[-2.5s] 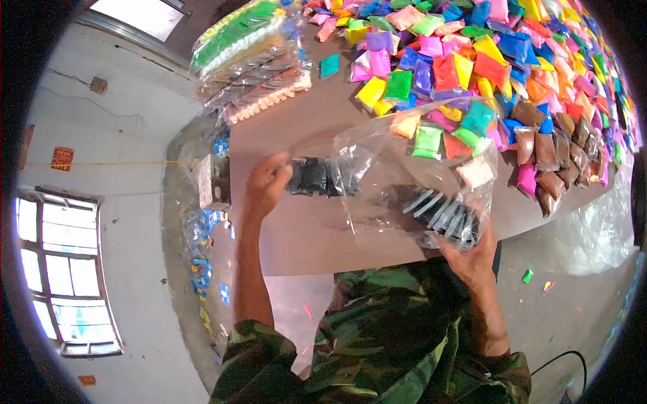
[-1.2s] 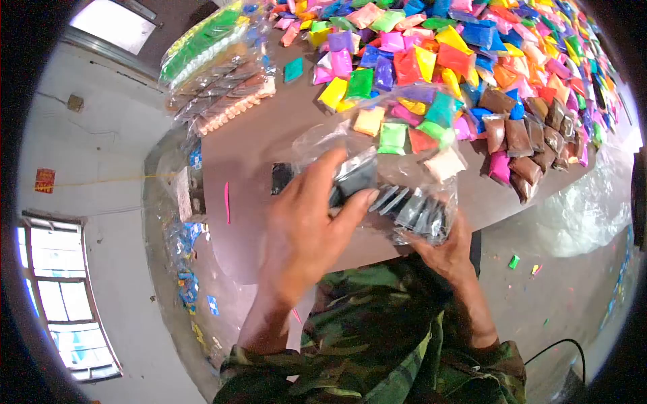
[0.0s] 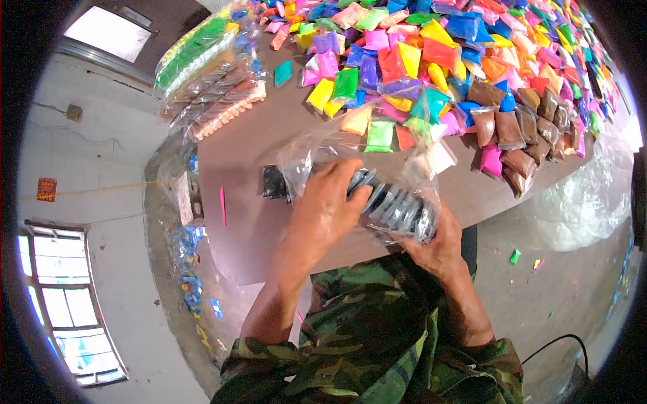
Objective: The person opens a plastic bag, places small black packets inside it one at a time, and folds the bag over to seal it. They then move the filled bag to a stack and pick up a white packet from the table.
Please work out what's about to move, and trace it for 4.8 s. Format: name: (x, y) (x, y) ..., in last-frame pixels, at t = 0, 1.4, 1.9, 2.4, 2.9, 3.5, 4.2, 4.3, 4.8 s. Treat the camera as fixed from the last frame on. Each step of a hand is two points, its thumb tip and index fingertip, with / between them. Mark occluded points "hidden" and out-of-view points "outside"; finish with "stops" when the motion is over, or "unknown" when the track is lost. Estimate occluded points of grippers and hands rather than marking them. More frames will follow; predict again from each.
small black packet: (274, 182) (283, 193) (266, 211) (331, 160) (345, 165) (340, 171) stops
small black packet: (268, 191) (268, 191) (268, 191) hidden hidden hidden (310, 206) (307, 203) (300, 197)
left hand: (366, 191)/(358, 163) (274, 199)/(272, 174) (260, 217)/(254, 195) (329, 181)/(320, 147) (343, 174)/(333, 158) (336, 184)/(335, 160) (298, 209)/(291, 200) (297, 209)/(291, 200) (286, 188)/(281, 188)

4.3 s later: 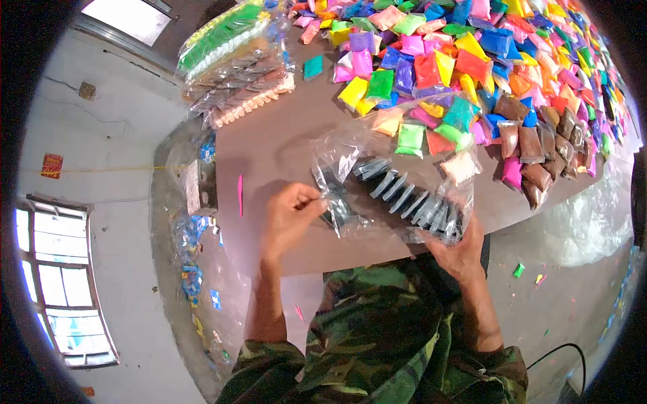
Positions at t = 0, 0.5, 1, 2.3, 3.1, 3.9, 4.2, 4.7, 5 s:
clear plastic bag: (396, 182) (395, 179) (405, 179) (392, 189) (376, 195) (340, 197) (336, 200) (328, 195) (325, 197)
small black packet: (335, 199) (329, 192) (394, 202) (360, 157) (315, 187) hidden hidden hidden hidden
left hand: (321, 204)/(316, 195) (313, 182)/(307, 181) (367, 191)/(355, 187) (339, 187)/(343, 166) (319, 205)/(308, 183) (288, 196)/(285, 195) (285, 198)/(284, 194) (283, 195)/(281, 194) (269, 197)/(269, 190)
right hand: (421, 233)/(445, 195) (419, 235)/(445, 195) (418, 236)/(443, 199) (426, 235)/(446, 198) (420, 230)/(431, 186) (398, 189)/(403, 186) (407, 185)/(424, 168) (327, 246)/(316, 206) (320, 241)/(313, 202)

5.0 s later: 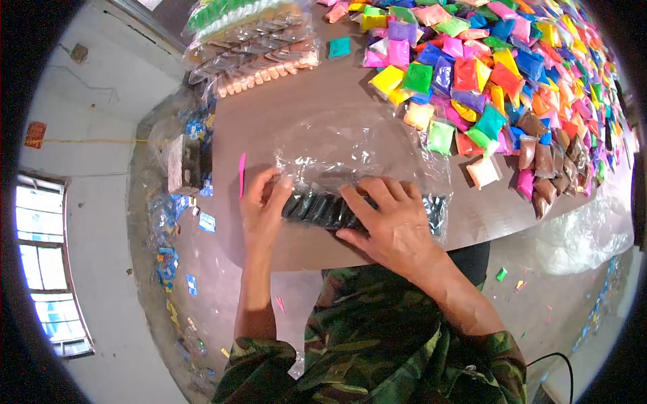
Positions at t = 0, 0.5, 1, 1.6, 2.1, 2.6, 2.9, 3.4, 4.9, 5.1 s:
clear plastic bag: (354, 186) (350, 188) (352, 189) (362, 201) (361, 203) (364, 208) (366, 213) (359, 206) (365, 194) (364, 192)
left hand: (286, 180)/(283, 172) (308, 218)/(282, 186) (321, 234)/(318, 196) (322, 235)/(315, 200) (319, 239)/(312, 205) (319, 239)/(311, 205) (319, 240)/(312, 206) (316, 218)/(310, 197) (298, 212)/(297, 189) (298, 207)/(297, 187)
right hand: (348, 235)/(348, 191) (348, 235)/(349, 195) (350, 238)/(352, 197) (389, 241)/(398, 191) (394, 243)/(400, 194) (403, 219)/(418, 174) (406, 246)/(409, 198) (408, 211)/(414, 187) (436, 205)/(432, 173) (430, 185)/(436, 164)

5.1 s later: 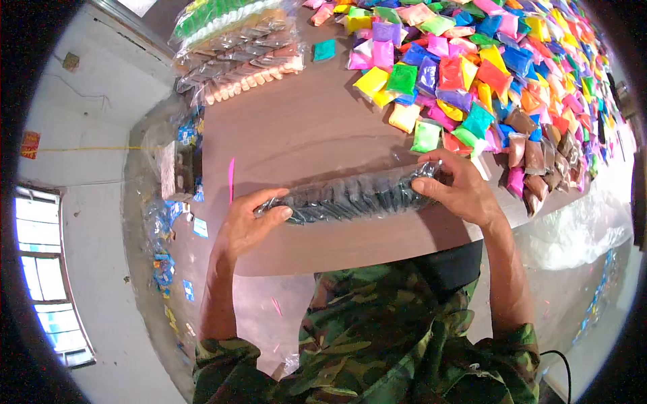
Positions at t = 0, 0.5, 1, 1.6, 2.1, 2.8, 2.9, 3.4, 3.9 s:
clear plastic bag: (350, 196) (351, 181) (343, 179) (346, 190) (352, 205) (359, 209) (362, 209) (333, 188) (219, 20)
left hand: (285, 213)/(284, 192) (287, 179)/(275, 173) (289, 179)/(279, 150) (284, 190)/(283, 175) (299, 234)/(284, 196) (328, 244)/(304, 186) (345, 243)/(323, 180) (328, 213)/(326, 161) (198, 50)/(189, 17)
right hand: (415, 187)/(422, 165) (413, 169)/(422, 142) (411, 157)/(398, 132) (398, 192)/(401, 164) (406, 229)/(414, 181) (413, 232)/(430, 188) (413, 234)/(429, 190) (407, 235)/(436, 177) (419, 229)/(430, 207)

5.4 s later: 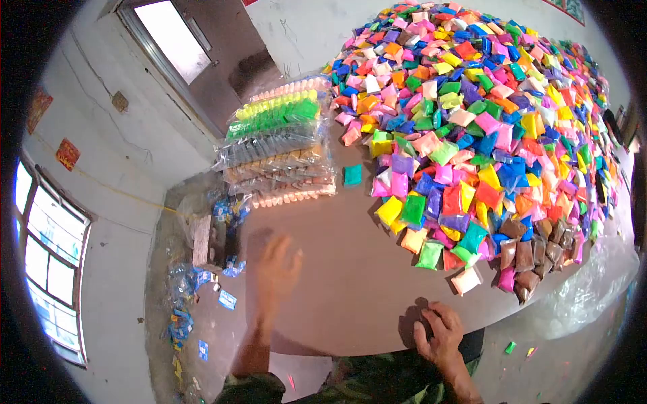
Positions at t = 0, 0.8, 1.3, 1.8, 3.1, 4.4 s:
left hand: (298, 255)/(287, 238) (331, 291)/(325, 282) (330, 292)/(326, 282) (330, 291)/(326, 283) (331, 291)/(327, 282) (432, 281)/(428, 262)

